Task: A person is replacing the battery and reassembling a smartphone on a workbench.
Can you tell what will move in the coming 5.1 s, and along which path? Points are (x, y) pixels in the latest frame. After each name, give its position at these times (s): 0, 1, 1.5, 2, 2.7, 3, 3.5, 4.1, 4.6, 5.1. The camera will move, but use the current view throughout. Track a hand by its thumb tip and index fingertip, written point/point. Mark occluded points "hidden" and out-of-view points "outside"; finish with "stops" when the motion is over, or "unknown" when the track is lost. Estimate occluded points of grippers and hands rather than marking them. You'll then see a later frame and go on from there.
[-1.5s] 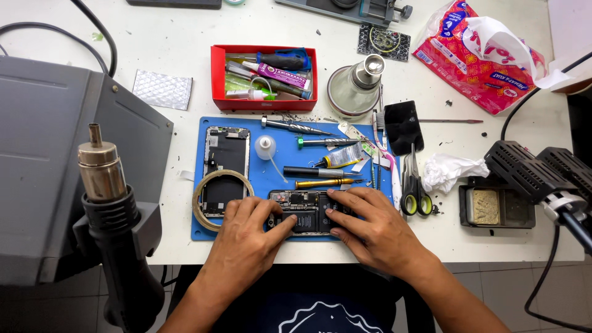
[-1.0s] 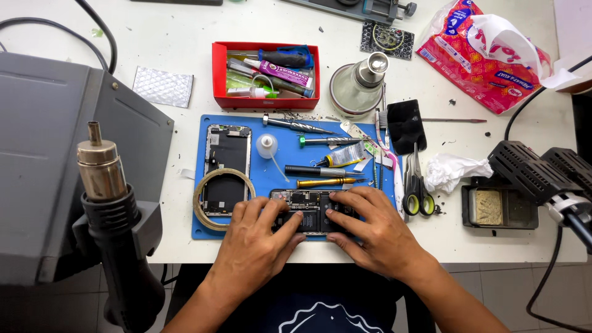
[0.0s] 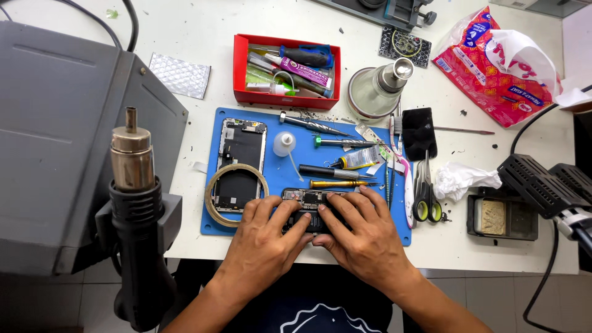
right hand: (312, 239)/(320, 207) (316, 234)/(321, 208) (317, 227)/(319, 206) (324, 214)/(326, 206) (323, 212)/(324, 210) (323, 212)/(324, 208) (324, 212)/(324, 210) (325, 216)/(319, 206) (324, 218)/(319, 206) (341, 216)/(339, 204)

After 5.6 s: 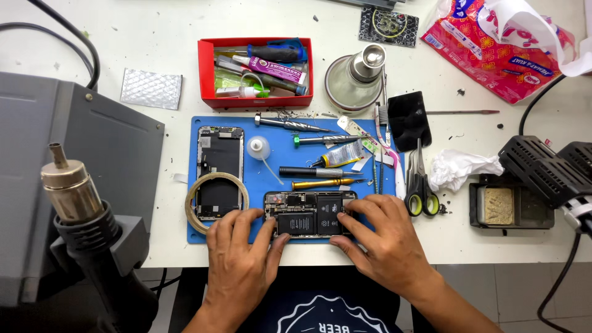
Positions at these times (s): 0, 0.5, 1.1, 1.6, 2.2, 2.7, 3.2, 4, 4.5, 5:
left hand: (285, 235)/(271, 221) (291, 233)/(276, 222) (300, 235)/(296, 221) (300, 245)/(309, 224) (307, 244)/(301, 221) (307, 242)/(302, 220) (315, 241)/(304, 212) (321, 234)/(304, 211) stops
right hand: (330, 238)/(342, 217) (330, 235)/(337, 219) (316, 245)/(318, 228) (313, 256)/(312, 223) (311, 255)/(315, 223) (305, 262)/(311, 222) (311, 259)/(323, 216) (312, 255)/(325, 217) stops

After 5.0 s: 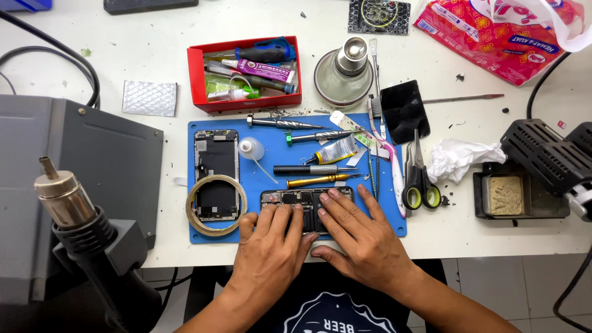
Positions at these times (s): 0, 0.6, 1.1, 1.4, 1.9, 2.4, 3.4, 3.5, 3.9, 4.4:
open smartphone body with battery: (308, 211) (307, 214) (306, 212) (307, 220) (310, 226) (317, 217) (318, 205) (317, 202) (307, 206) (305, 208)
left hand: (314, 233)/(299, 207) (300, 233)/(283, 205) (303, 233)/(280, 185) (301, 237)/(284, 202) (296, 230)/(288, 223) (302, 219)/(301, 216) (294, 215)/(287, 171) (294, 213)/(293, 182) (289, 211)/(288, 184) (291, 213)/(292, 189)
right hand: (310, 249)/(319, 213) (316, 234)/(325, 191) (317, 234)/(324, 188) (323, 229)/(328, 187) (326, 235)/(335, 221) (333, 216)/(335, 193) (343, 187)/(354, 165) (342, 190)/(354, 170) (317, 211)/(322, 211) (314, 208)/(312, 207)

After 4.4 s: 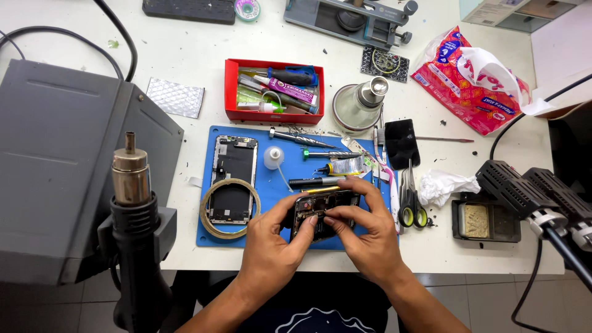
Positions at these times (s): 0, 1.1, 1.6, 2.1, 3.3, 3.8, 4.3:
open smartphone body with battery: (323, 216) (319, 216) (317, 217) (320, 214) (323, 218) (322, 227) (330, 227)
left hand: (312, 218)/(313, 197) (301, 215)/(294, 184) (295, 215)/(276, 175) (307, 222)/(286, 179) (305, 221)/(294, 182) (306, 227)/(298, 188) (308, 234)/(302, 214)
right hand: (329, 217)/(327, 215) (329, 235)/(341, 197) (329, 258)/(344, 214) (339, 222)/(346, 184) (345, 206)/(348, 203) (334, 229)/(340, 217) (341, 235)/(345, 226)

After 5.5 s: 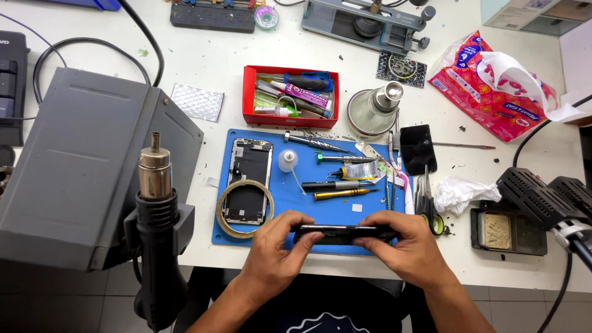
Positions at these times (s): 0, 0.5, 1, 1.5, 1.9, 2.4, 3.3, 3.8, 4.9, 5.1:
open smartphone body with battery: (344, 233) (339, 229) stops
roll of thin tape: (245, 209) (245, 209) (245, 209) (245, 209) (245, 209) (245, 209) (245, 209) (247, 207) (363, 195) (381, 182)
left hand: (318, 235)/(313, 226) (301, 218)/(303, 204) (309, 219)/(296, 192) (305, 223)/(295, 198) (298, 226)/(292, 198) (295, 231)/(287, 199) (301, 226)/(297, 203) (238, 218)/(233, 195) (262, 217)/(254, 195) (264, 210)/(255, 189)
right hand: (356, 240)/(360, 231) (346, 260)/(358, 196) (338, 255)/(353, 203) (337, 254)/(348, 201) (338, 254)/(349, 202) (338, 256)/(350, 203) (356, 212)/(349, 200) (259, 204)/(281, 204) (387, 192)/(391, 189) (407, 180)/(409, 179)

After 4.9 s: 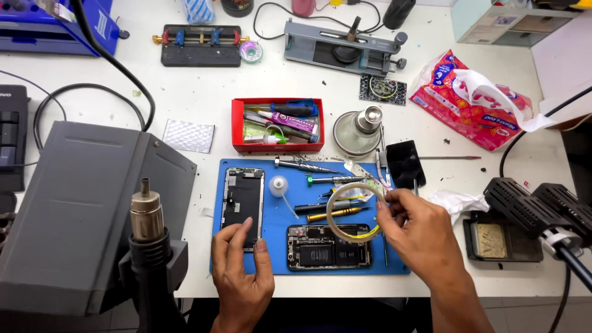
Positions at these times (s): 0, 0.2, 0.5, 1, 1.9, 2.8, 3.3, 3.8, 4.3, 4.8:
roll of thin tape: (356, 212) (374, 197) (379, 182) stops
detached phone screen: (241, 209) (241, 209) (243, 206) (245, 205) (243, 214) (283, 230) (342, 234) stops
left hand: (259, 242)/(250, 221) (260, 235)/(250, 215) (257, 231)/(249, 215) (268, 228)/(242, 215) (262, 236)/(225, 216) (304, 256)/(259, 242) (352, 231)/(330, 186) (355, 229)/(335, 186) (351, 229)/(327, 185) (352, 227)/(328, 182)
right hand: (379, 208)/(383, 204) (398, 195)/(399, 193) (401, 185)/(404, 176) (390, 182)/(399, 180) (359, 211)/(370, 190) (304, 218)/(307, 214) (365, 207)/(363, 215) (366, 198)/(360, 216) (362, 199)/(358, 200) (375, 191)/(360, 192)

